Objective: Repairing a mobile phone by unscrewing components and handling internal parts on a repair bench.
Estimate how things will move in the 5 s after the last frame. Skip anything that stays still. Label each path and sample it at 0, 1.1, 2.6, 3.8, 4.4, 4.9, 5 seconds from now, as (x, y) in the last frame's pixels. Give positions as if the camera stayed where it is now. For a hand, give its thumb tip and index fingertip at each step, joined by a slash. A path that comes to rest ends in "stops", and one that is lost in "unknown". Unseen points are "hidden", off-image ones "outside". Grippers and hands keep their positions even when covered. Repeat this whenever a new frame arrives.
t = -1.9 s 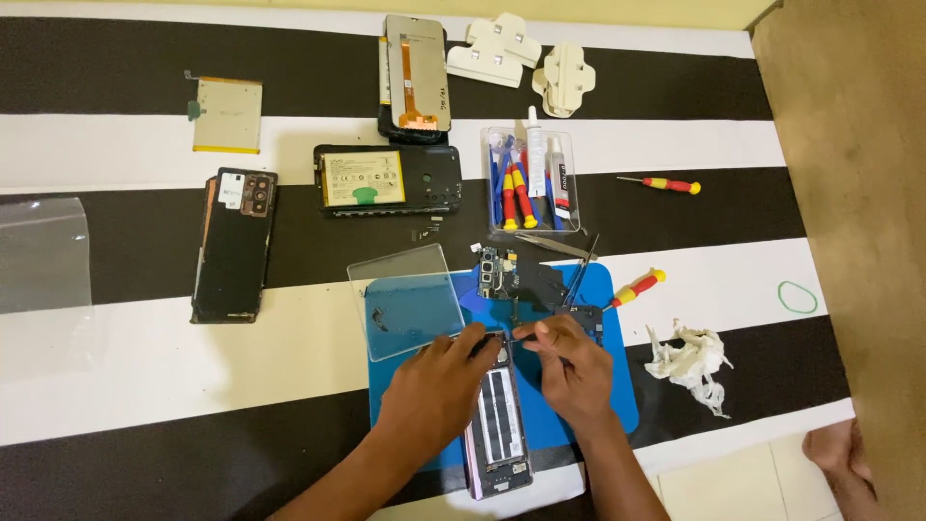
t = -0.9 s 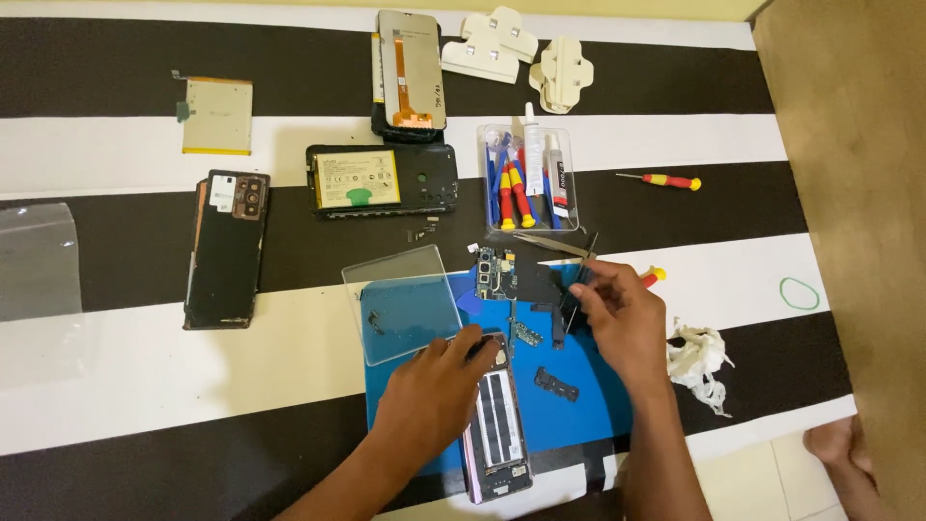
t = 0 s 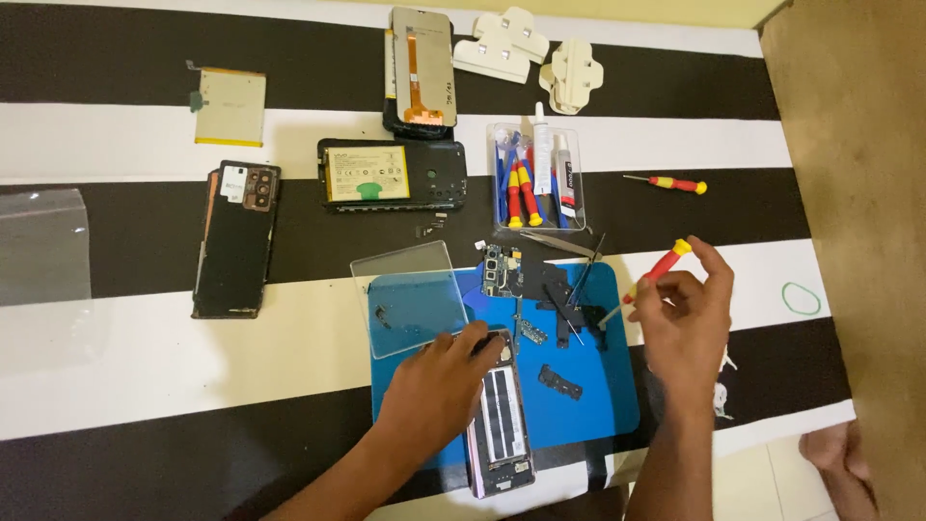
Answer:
red and yellow screwdriver: (650, 276) (559, 309) (551, 318) (555, 328) stops
right hand: (644, 284)/(688, 240) (545, 328)/(581, 285) (542, 335)/(567, 294) (543, 338)/(570, 309) (548, 338)/(558, 311) (525, 345)/(569, 312) (541, 338)/(567, 317)

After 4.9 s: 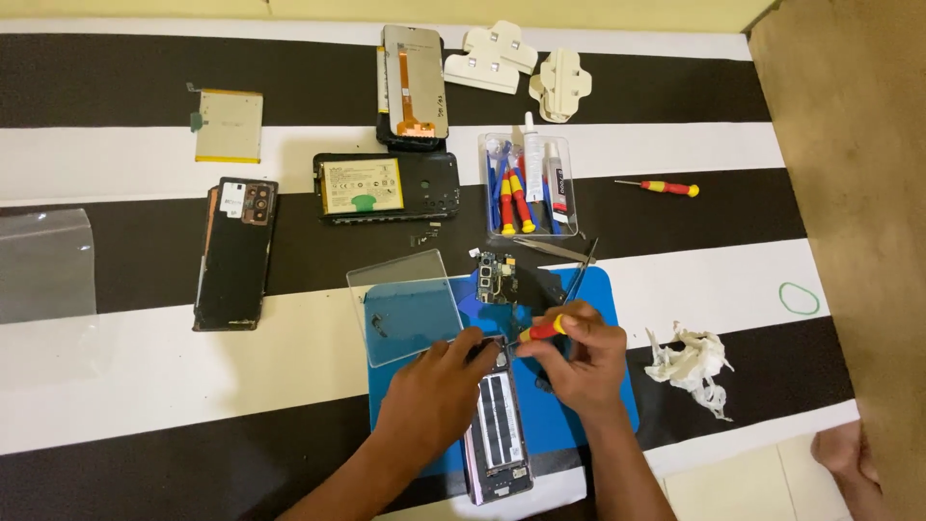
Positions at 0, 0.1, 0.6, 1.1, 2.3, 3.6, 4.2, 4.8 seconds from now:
red and yellow screwdriver: (538, 331) (536, 333) (534, 333) (537, 332) (534, 329) (531, 336) (497, 350) (407, 323)
left hand: (488, 392)/(493, 350) (473, 382)/(491, 347) (477, 382)/(491, 350) (488, 394)/(494, 350) (478, 388)/(492, 349) (475, 385)/(491, 353) (487, 381)/(487, 361) (427, 339)/(429, 325)
right hand: (519, 351)/(559, 317) (533, 344)/(556, 322) (527, 341)/(538, 327) (522, 349)/(559, 322) (536, 331)/(526, 336) (548, 333)/(543, 331) (486, 365)/(507, 346) (589, 293)/(602, 300)

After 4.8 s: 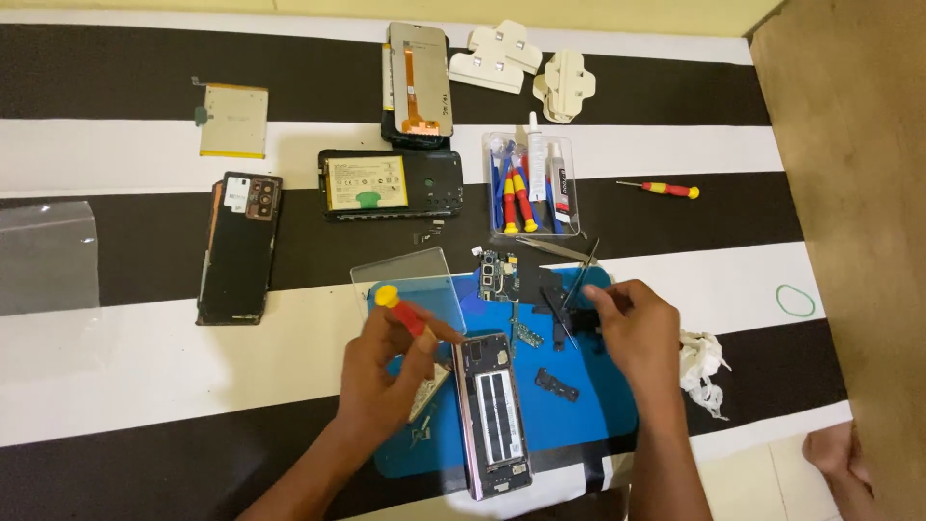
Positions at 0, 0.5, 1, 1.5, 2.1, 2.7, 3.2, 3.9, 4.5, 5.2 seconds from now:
red and yellow screwdriver: (411, 320) (333, 290) (335, 288) (344, 289) (347, 292) (352, 294) (441, 334) (458, 351) stops
metal tweezers: (582, 272) (606, 276) (462, 304) (448, 327) (449, 327) (455, 324) (568, 351) stops
left hand: (431, 336)/(433, 322) (342, 295)/(355, 285) (348, 292)/(357, 280) (357, 294)/(366, 281) (363, 296)/(372, 283) (367, 301)/(375, 288) (453, 342)/(450, 329) (481, 361)/(487, 356) stops
right hand: (590, 292)/(602, 300) (601, 278)/(602, 289) (440, 318)/(456, 319) (432, 326)/(429, 323) (432, 327)/(426, 324) (434, 323)/(433, 321) (539, 348)/(541, 354) (539, 354)/(544, 355) stops

